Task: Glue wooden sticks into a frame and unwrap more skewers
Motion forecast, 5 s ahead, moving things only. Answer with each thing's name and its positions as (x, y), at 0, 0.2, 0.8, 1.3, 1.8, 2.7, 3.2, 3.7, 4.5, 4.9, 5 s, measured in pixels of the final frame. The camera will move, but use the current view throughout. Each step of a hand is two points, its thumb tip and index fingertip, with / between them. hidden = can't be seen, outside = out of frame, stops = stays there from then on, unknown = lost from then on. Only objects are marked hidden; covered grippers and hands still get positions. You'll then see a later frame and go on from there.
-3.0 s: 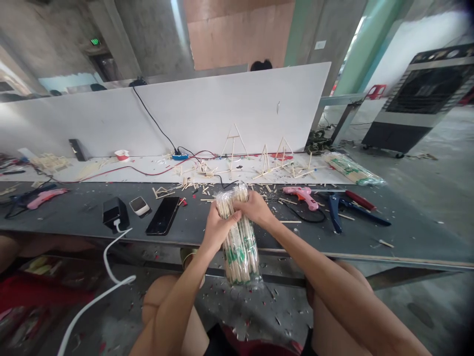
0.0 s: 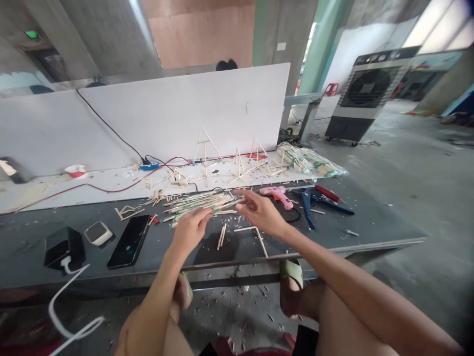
small bunch of wooden skewers: (224, 206) (231, 224) (268, 283) (271, 287) (270, 285) (312, 247) (298, 303) (292, 295) (271, 260) (324, 246) (325, 252)
left hand: (209, 215)/(213, 212) (222, 224)/(221, 228) (244, 244)/(240, 257) (241, 247)/(240, 259) (245, 258)/(244, 268) (246, 307)/(239, 324) (246, 269)/(249, 257) (247, 274)/(253, 266) (243, 276)/(243, 284) unknown
right hand: (240, 204)/(237, 196) (247, 204)/(248, 209) (250, 234)/(251, 240) (258, 216)/(257, 225) (246, 239)/(240, 243) (327, 173)/(314, 187) (285, 210)/(276, 224) (284, 211)/(277, 225) unknown

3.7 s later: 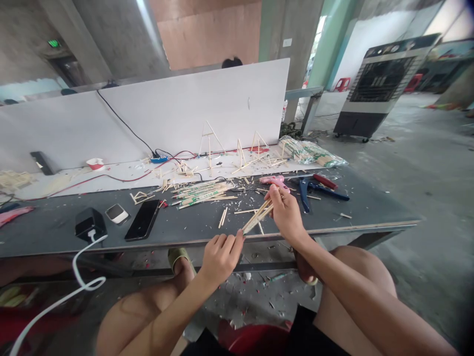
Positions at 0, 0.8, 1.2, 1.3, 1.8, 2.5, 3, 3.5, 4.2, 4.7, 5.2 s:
large bundle of wrapped skewers: (203, 192) (203, 192) (203, 192) (203, 192) (213, 189) (204, 183) (191, 174) (206, 184) (193, 175) (161, 172) (157, 184)
small bunch of wooden skewers: (258, 215) (257, 215) (289, 192) (288, 195) (264, 182) (225, 176) (223, 177) (206, 192) stops
pair of wooden skewers: hidden hidden hidden hidden hidden hidden hidden hidden hidden (205, 183) (219, 205)
left hand: (241, 241)/(247, 233) (238, 242)/(239, 250) unknown

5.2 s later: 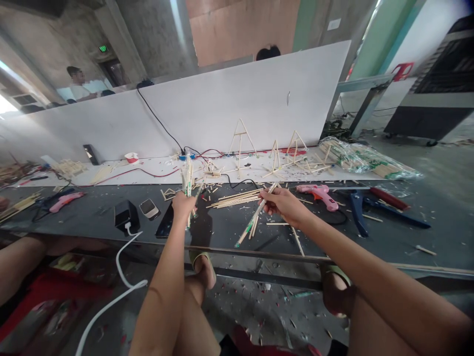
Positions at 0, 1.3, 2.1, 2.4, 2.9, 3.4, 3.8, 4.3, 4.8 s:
large bundle of wrapped skewers: (187, 183) (197, 200) (197, 200) (200, 191) (202, 206) stops
pair of wooden skewers: (256, 216) (301, 192) (246, 196) (245, 193) hidden hidden hidden hidden hidden
bunch of wooden skewers: hidden hidden hidden hidden (202, 181) (272, 210) (264, 218) (266, 216) (275, 205)
left hand: (196, 198)/(193, 197) (282, 277)/(275, 295) (227, 233)/(230, 236) (202, 203)/(199, 199) (204, 195)/(207, 199) (270, 228)/(271, 229) (252, 216)/(256, 223) (258, 221)/(249, 234) (270, 228)/(256, 228)
right hand: (258, 192)/(261, 200) (319, 156)/(310, 172) (260, 192)/(263, 191) (257, 201)/(259, 200) (247, 194)/(248, 196) (285, 157)/(289, 177) (276, 172)/(284, 190) (267, 185)/(271, 202) (267, 197)/(268, 218)

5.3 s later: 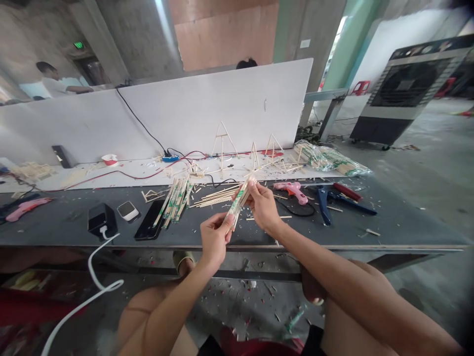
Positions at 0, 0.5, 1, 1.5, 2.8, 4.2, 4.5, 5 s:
bunch of wooden skewers: (238, 203) (240, 198) (244, 199) (246, 201) (232, 172) (225, 193) stops
bunch of wooden skewers: hidden hidden hidden hidden hidden (208, 175) (260, 201) (266, 197)
left hand: (236, 214)/(235, 217) (231, 213)/(231, 227) (233, 214)/(232, 229) (237, 217)/(236, 231) (249, 295)/(244, 297) (204, 192)/(207, 199) (260, 219)/(259, 223) (257, 214)/(254, 218)
right hand: (249, 181)/(244, 189) (236, 205)/(232, 210) (236, 201)/(235, 208) (233, 201)/(234, 206) (221, 171)/(232, 182) (241, 184)/(240, 177) (268, 158)/(267, 174) (267, 165)/(271, 189)

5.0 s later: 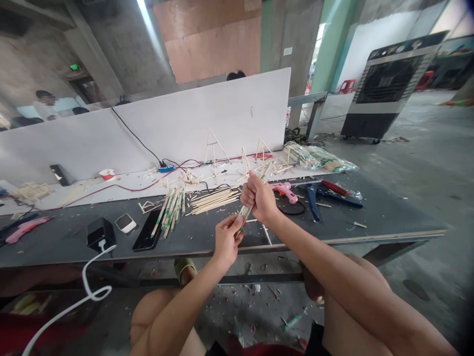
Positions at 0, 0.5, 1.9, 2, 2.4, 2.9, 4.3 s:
bunch of wooden skewers: (251, 200) (243, 204) (241, 206) (242, 207) (244, 204) (270, 182) (220, 192)
clear green-printed wrappers: hidden hidden hidden hidden hidden (227, 224) (255, 281)
left hand: (244, 217)/(243, 221) (236, 217)/(235, 224) (236, 221)/(236, 226) (236, 219)/(237, 224) (230, 221)/(231, 236) (214, 239)/(218, 253) (208, 209)/(211, 196)
right hand: (249, 170)/(255, 192) (242, 182)/(240, 194) (237, 190)/(223, 199) (248, 178)/(238, 194) (258, 161)/(256, 185) (300, 142)/(293, 166) (217, 183)/(215, 184)

